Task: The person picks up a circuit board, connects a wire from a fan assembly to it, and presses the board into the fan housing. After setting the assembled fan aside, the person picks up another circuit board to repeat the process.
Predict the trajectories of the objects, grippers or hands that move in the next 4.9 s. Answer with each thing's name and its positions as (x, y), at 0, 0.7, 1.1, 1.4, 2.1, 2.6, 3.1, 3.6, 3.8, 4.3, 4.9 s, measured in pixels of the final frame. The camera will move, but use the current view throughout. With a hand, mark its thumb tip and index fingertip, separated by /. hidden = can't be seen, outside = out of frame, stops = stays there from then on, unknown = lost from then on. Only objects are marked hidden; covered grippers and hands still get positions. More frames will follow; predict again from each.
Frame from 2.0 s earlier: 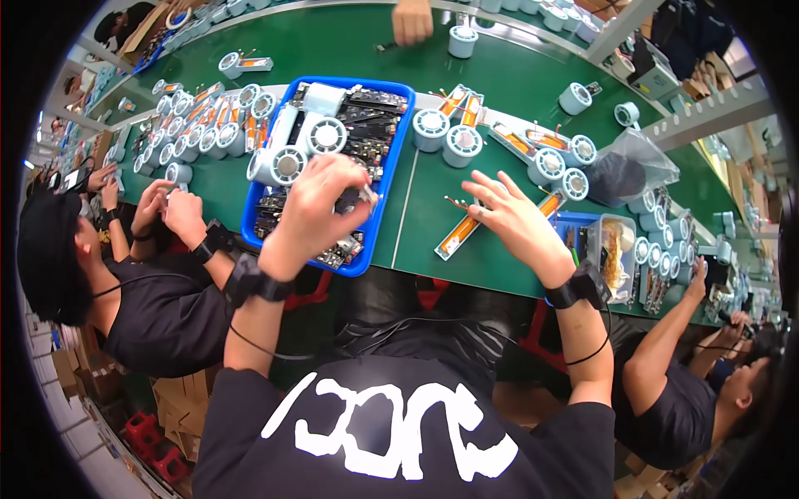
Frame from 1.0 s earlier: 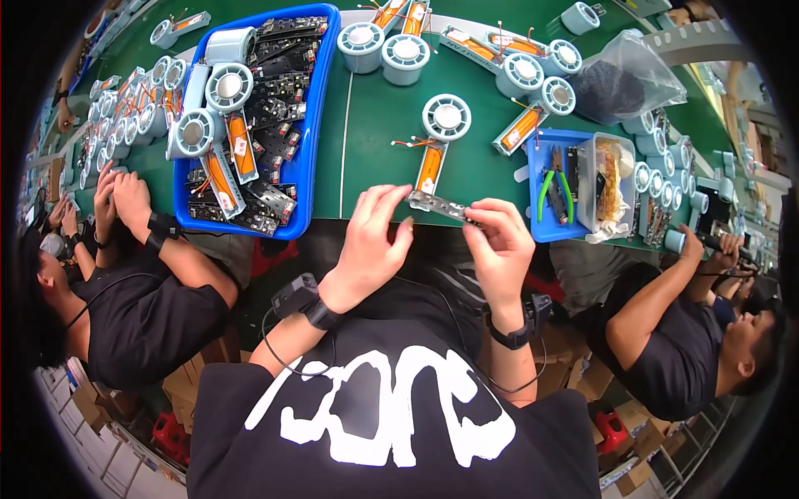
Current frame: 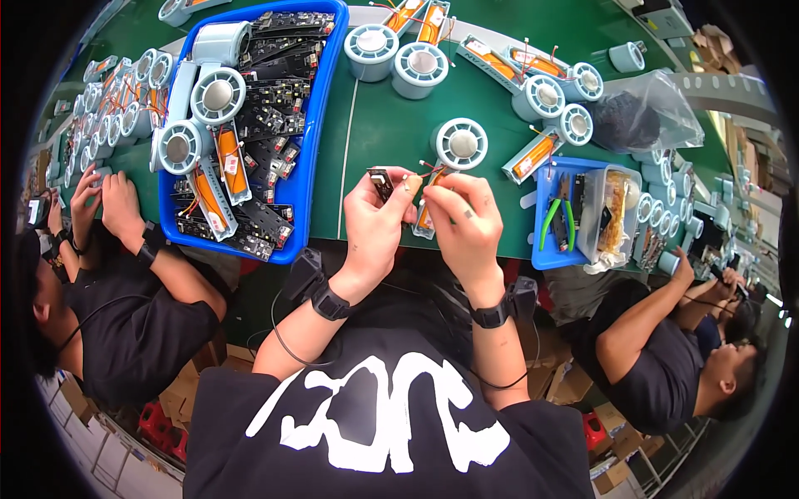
black circuit board: (383, 187) (396, 200) (398, 198) (395, 195) (393, 207) (402, 195) (404, 199) (412, 209) (407, 212) (484, 227) (480, 207)
left hand: (412, 180)/(410, 167) (397, 211)/(408, 187) (396, 205)/(410, 186) (394, 199)/(404, 177) (403, 207)/(398, 176) (401, 206)/(407, 177) (399, 207)/(411, 182) (405, 215)/(421, 190) (410, 223)/(420, 192) (409, 197)/(408, 175) (450, 204)/(458, 192)
right hand: (434, 195)/(434, 184) (423, 195)/(426, 185) (423, 189)/(427, 183) (422, 189)/(426, 182) (421, 192)/(425, 186) (419, 194)/(424, 188) (425, 201)/(425, 186) (424, 211)/(427, 192) (431, 213)/(441, 200) (480, 224)/(486, 196) (475, 216)/(483, 189)

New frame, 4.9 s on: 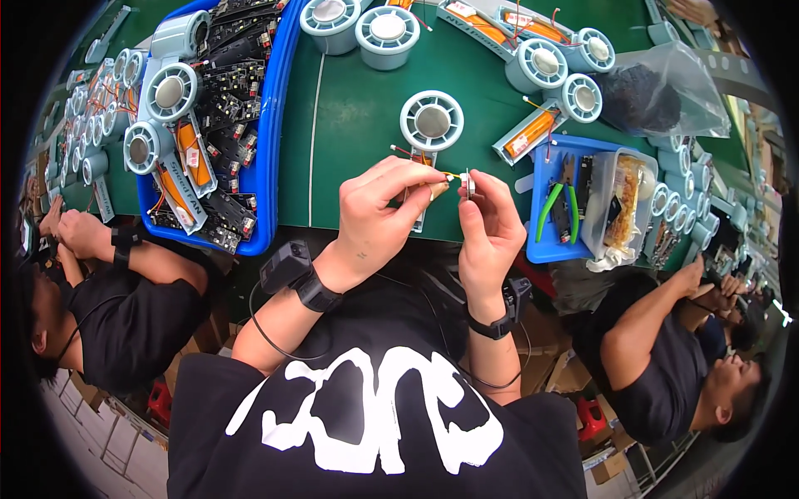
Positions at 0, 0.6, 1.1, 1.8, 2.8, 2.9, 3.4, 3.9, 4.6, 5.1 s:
light blue fan assembly: hidden hidden hidden outside (484, 59) (476, 71) (468, 72) stops
left hand: (430, 187)/(437, 173) (436, 191)/(440, 184) (441, 194)/(442, 183) (437, 198)/(451, 185) (395, 173)/(402, 146) (397, 179)/(404, 157) (411, 190)/(419, 177) (436, 191)/(448, 180) (443, 191)/(440, 187) (443, 189)/(442, 185)
right hand: (460, 201)/(470, 170) (454, 205)/(466, 177) (453, 215)/(460, 185) (460, 215)/(453, 182) (500, 54)/(509, 24) (480, 76)/(493, 47) (480, 205)/(476, 154) (450, 202)/(465, 159) (454, 210)/(469, 184) (450, 204)/(464, 178)

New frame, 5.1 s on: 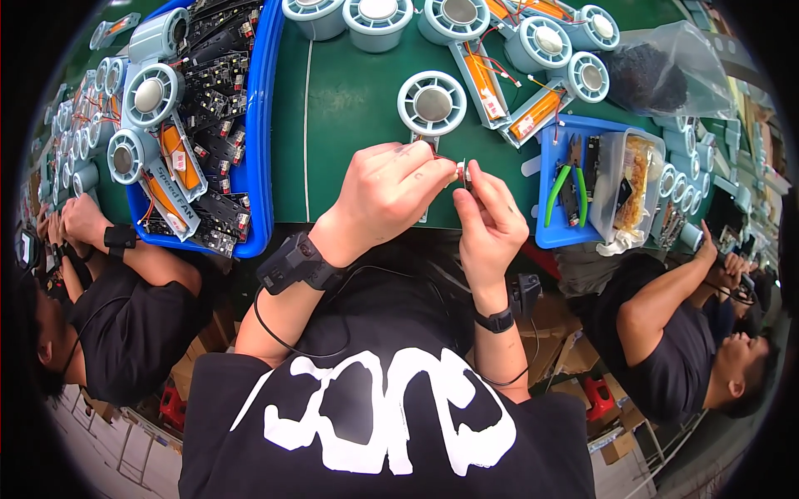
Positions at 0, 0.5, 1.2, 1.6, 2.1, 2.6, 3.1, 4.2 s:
black circuit board: (466, 178) (460, 186) (462, 208) (460, 201) (456, 175) (445, 182) (445, 179) (444, 148)
left hand: (446, 175)/(444, 171) (437, 178)/(454, 167) (424, 170)/(428, 142) (413, 154)/(419, 136) (419, 157)/(422, 137) (417, 144)/(412, 129) (404, 162)/(421, 140) (405, 163)/(415, 140)
right hand: (453, 190)/(468, 162) (451, 198)/(458, 164) (459, 190)/(455, 166) (457, 181)/(455, 159) (437, 171)/(448, 145) (432, 177)/(444, 148) (431, 175)/(443, 148) (428, 146)/(465, 117)

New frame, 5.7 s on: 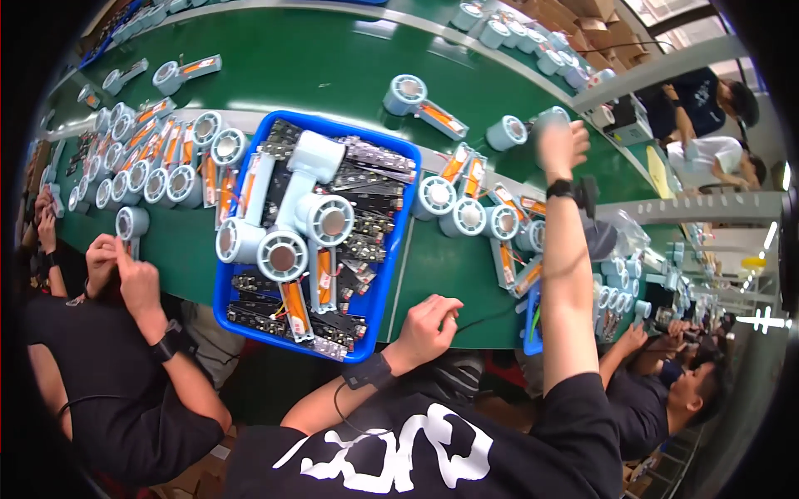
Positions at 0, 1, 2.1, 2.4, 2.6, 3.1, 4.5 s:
light blue fan assembly: (549, 126) (605, 168) (605, 168) (605, 168) (605, 168) (605, 168) hidden
light blue fan assembly: (421, 105) (456, 296) (460, 296) (460, 302) (453, 298) stops
light blue fan assembly: (184, 72) (184, 72) (348, 118) (417, 188) (496, 279) (494, 272) hidden
left hand: (449, 315)/(459, 308) (446, 305)/(443, 277) (480, 313)/(455, 265) (469, 303)/(455, 261) (452, 295)/(447, 260) (430, 298)/(419, 265) (409, 340)/(412, 327)
right hand: (552, 124)/(580, 124) (452, 285)/(489, 249) (409, 152)/(422, 144) (420, 216)/(431, 217) (471, 299)/(480, 300) (476, 294)/(490, 289) (391, 163)/(389, 154)

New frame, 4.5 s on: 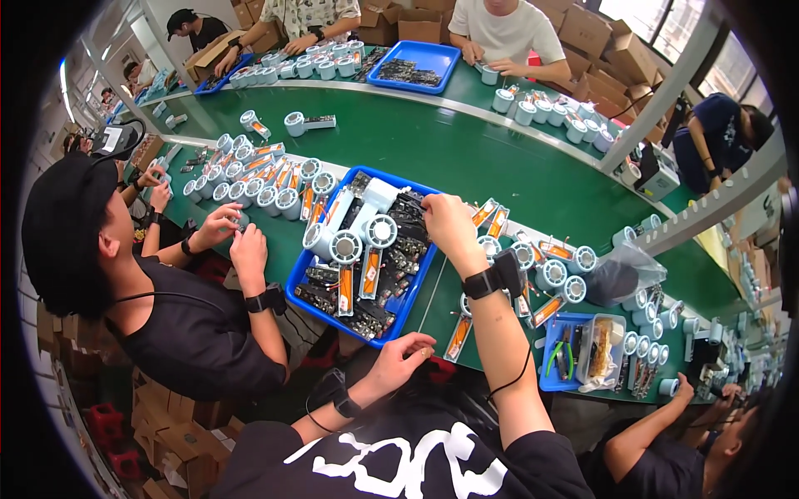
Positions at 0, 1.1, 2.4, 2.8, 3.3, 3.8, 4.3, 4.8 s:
black circuit board: (422, 203) (431, 353) (445, 346) (434, 347) (432, 347) (432, 354) (429, 354) (435, 343)
left hand: (428, 351)/(433, 342) (432, 345)/(436, 335) (450, 352)/(449, 335) (434, 341)/(437, 333) (433, 341)/(436, 333) (435, 347)/(436, 325) (439, 347)/(438, 326) (434, 341)/(441, 326)
right hand: (427, 209)/(426, 203) (465, 346)/(461, 336) (466, 336)/(466, 329) (461, 350)/(462, 341) (464, 343)/(462, 331) (454, 344)/(451, 337) (452, 336)/(451, 330) (452, 336)/(451, 327)

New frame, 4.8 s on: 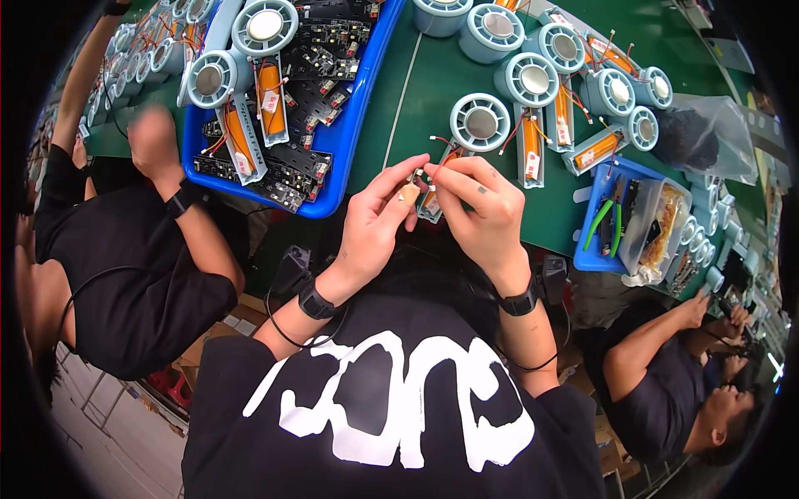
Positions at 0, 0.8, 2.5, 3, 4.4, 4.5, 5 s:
black circuit board: (413, 191) (424, 188) (426, 185) (426, 183) (429, 186) (430, 186) (436, 191)
left hand: (411, 189)/(423, 160) (427, 195)/(433, 157) (428, 190)/(436, 156) (430, 191)/(437, 157) (427, 188)/(439, 161) (426, 188)/(442, 162) (424, 192)/(447, 168)
right hand: (441, 179)/(436, 167) (441, 181)/(441, 172) (444, 175)/(442, 166) (447, 176)/(443, 167) (449, 180)/(451, 171) stops

